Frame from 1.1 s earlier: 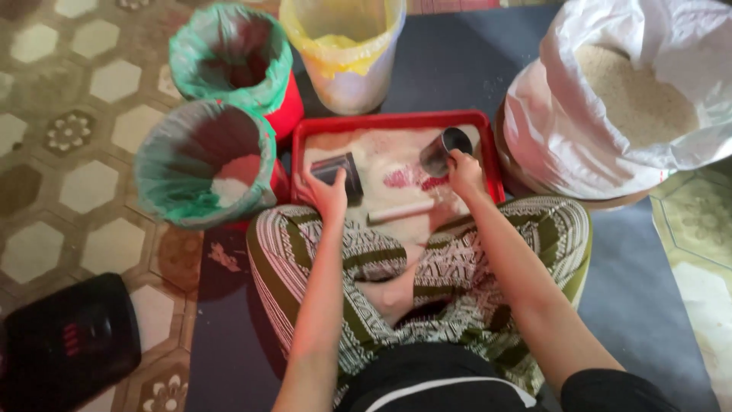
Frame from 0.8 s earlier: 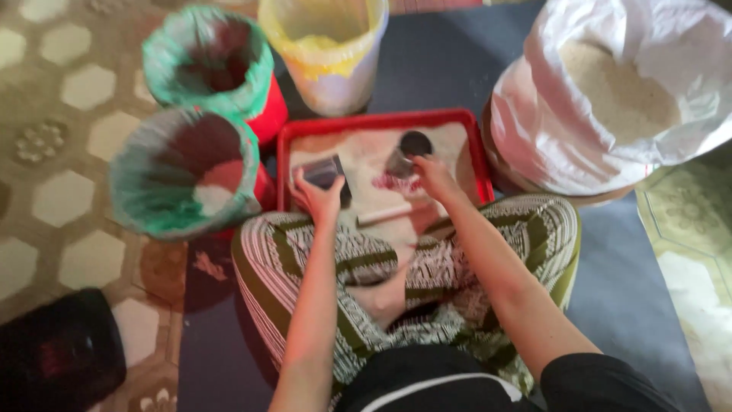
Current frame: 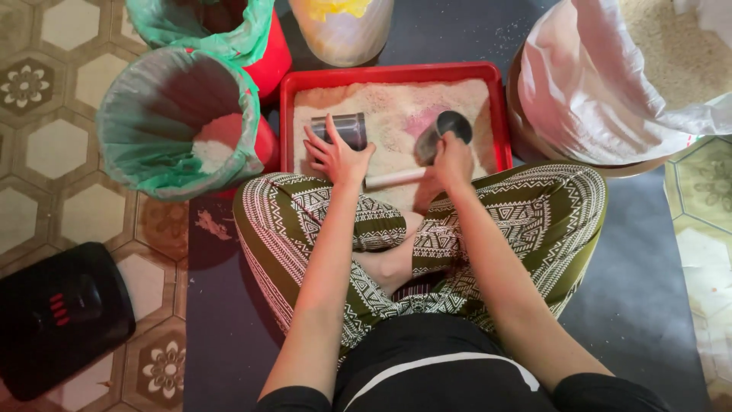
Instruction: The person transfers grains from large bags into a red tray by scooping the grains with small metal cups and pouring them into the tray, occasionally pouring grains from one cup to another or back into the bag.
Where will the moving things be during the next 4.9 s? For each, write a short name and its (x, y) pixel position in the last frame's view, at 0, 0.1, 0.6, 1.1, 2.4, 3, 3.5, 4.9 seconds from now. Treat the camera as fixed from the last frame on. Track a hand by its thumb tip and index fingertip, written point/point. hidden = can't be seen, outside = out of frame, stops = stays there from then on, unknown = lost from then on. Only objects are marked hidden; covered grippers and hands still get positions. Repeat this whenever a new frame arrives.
large metal cup: (339, 132) (343, 134) (373, 133) (343, 121) (385, 56) (323, 124) (322, 124) (316, 136)
small metal cup: (444, 136) (434, 140) (422, 138) (439, 120) (400, 130) (400, 130) (400, 130) (390, 126)
short white rod: (396, 179) (396, 179) (396, 179) (396, 179) (389, 179) (385, 171) (400, 93) (396, 168)
left hand: (372, 148)/(329, 115) (375, 150)/(334, 115) (391, 148)/(347, 110) (344, 120)/(306, 133) (394, 106)/(398, 64) (348, 147)/(326, 108) (351, 144)/(322, 113) (395, 160)/(364, 104)
right hand: (441, 143)/(441, 144) (431, 148)/(432, 150) (438, 140)/(436, 143) (429, 136)/(428, 136) (402, 181)/(400, 166) (393, 181)/(394, 167) (411, 103)/(413, 92) (400, 149)/(404, 142)

